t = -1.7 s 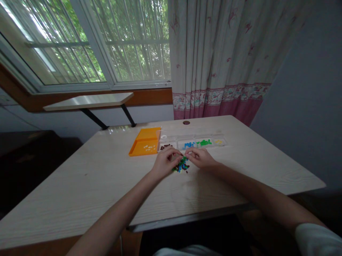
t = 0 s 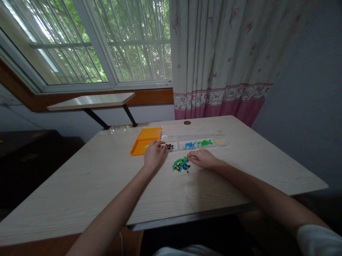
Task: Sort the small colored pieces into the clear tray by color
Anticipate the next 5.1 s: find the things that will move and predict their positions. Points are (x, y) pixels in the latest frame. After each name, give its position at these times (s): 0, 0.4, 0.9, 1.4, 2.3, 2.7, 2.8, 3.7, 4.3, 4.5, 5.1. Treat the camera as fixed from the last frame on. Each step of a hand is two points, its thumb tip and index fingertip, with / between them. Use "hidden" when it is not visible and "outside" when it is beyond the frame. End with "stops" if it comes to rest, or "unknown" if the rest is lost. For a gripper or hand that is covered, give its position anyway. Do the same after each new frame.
small green piece: hidden hidden (184, 157) (184, 156) (195, 145) (195, 145) (195, 145) (200, 144) hidden hidden hidden
left hand: (166, 146)/(166, 144) (179, 156)/(180, 153) (183, 160)/(184, 157) (182, 158)/(184, 156) (174, 158)/(173, 159) (175, 160)/(173, 158) (175, 160)/(173, 158) (173, 161)/(173, 160) (173, 160)/(174, 161) (174, 158)/(175, 160) (180, 158)/(181, 159)
right hand: (190, 158)/(188, 158) (186, 155)/(187, 157) (185, 156)/(185, 159) (186, 159)/(186, 156) (195, 147)/(194, 144) (196, 147)/(193, 144) (196, 147)/(193, 144) (200, 145)/(198, 145) (192, 154)/(191, 154) (192, 154)/(191, 154) (187, 162)/(185, 158)

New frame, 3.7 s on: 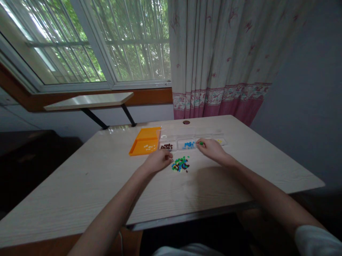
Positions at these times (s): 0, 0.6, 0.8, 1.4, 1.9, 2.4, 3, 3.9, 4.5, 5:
left hand: (172, 160)/(172, 159) (172, 159)/(173, 160) (172, 158)/(173, 159) (179, 158)/(180, 158) (180, 159)/(181, 159) (174, 157)/(177, 157) (175, 160)/(180, 160) (176, 161)/(179, 158) (177, 162)/(179, 161) (182, 161)/(182, 160)
right hand: (199, 145)/(197, 144) (191, 153)/(190, 153) (191, 154)/(189, 153) (185, 161)/(183, 157) (184, 161)/(183, 158) (190, 152)/(189, 149) (191, 151)/(190, 149) (201, 144)/(199, 142) (189, 157)/(187, 156) (185, 161)/(183, 159)

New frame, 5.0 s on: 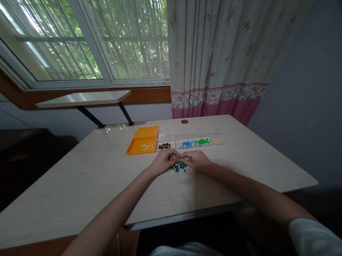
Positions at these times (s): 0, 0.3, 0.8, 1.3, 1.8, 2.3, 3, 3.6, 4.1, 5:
small green piece: (180, 157) (180, 156) (181, 156) (192, 144) (192, 142) (197, 142) hidden hidden hidden hidden
left hand: (179, 160)/(179, 159) (179, 157)/(180, 155) (180, 158)/(179, 156) (174, 158)/(176, 158) (174, 158)/(175, 159) (174, 160)/(176, 160) (174, 160)/(182, 156) (179, 158)/(180, 158) (179, 158)/(180, 158) (177, 170)/(180, 170)
right hand: (182, 160)/(180, 159) (183, 158)/(181, 156) (183, 157)/(181, 156) (193, 146)/(191, 144) (194, 144)/(191, 142) (198, 142)/(197, 142) (187, 158)/(184, 157) (186, 156)/(184, 155) (183, 158)/(182, 156) (192, 148)/(191, 147)

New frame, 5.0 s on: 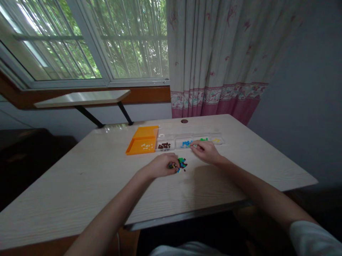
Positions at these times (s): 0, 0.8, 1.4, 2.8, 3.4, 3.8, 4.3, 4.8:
small blue piece: hidden hidden hidden (180, 160) (180, 159) (191, 146) (192, 144) hidden
left hand: (176, 170)/(180, 170) (175, 170)/(180, 170) (176, 170)/(181, 168) (177, 163)/(179, 159) (177, 162)/(179, 159) (179, 173)/(179, 169) (177, 172)/(180, 173) (178, 166)/(179, 166)
right hand: (192, 148)/(191, 146) (205, 140)/(204, 140) (196, 149)/(194, 150) (184, 162)/(181, 159) (183, 162)/(181, 159) (192, 148)/(190, 145) (193, 146)/(192, 144) (194, 143)/(193, 142)

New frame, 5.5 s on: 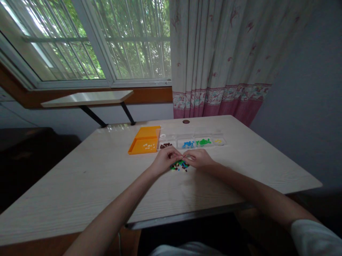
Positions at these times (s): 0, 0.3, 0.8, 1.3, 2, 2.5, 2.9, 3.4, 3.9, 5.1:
small white piece: (182, 156) (182, 157) (182, 157) (183, 155) (177, 151) (162, 144) (149, 145) hidden hidden hidden
small brown piece: hidden hidden hidden hidden hidden hidden hidden hidden (183, 157) (174, 147)
left hand: (182, 158)/(181, 158) (183, 158)/(181, 159) (183, 158)/(181, 158) (183, 157)/(182, 157) (178, 152)/(177, 152) (165, 145)/(165, 145) (148, 145)/(147, 146) (179, 158)/(180, 156) (181, 159)/(182, 158) (173, 150)/(173, 148)
right hand: (183, 159)/(182, 157) (184, 159)/(183, 158) (185, 158)/(184, 158) (186, 158)/(185, 157) (190, 165)/(190, 164) (191, 164)/(188, 165) (192, 162)/(189, 164) (187, 159)/(186, 158) (186, 158)/(185, 157) (189, 161)/(186, 160)

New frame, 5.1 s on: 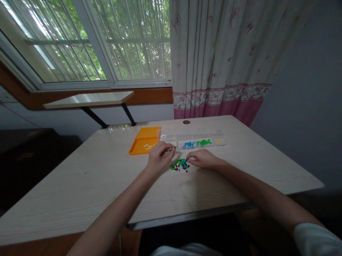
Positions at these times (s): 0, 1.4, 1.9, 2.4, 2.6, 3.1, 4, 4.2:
small brown piece: hidden (184, 156) (183, 156) (175, 147) (175, 147) (174, 146) hidden hidden
left hand: (174, 151)/(174, 149) (181, 158)/(182, 157) (181, 159)/(182, 158) (173, 149)/(174, 148) (173, 150)/(173, 148) (172, 149)/(172, 147) (174, 154)/(175, 153) (180, 159)/(182, 158)
right hand: (190, 161)/(187, 161) (184, 156)/(185, 158) (184, 156)/(184, 158) (188, 163)/(187, 162) (188, 164)/(186, 162) (187, 163)/(186, 162) (187, 160)/(186, 160) (185, 158)/(185, 159)

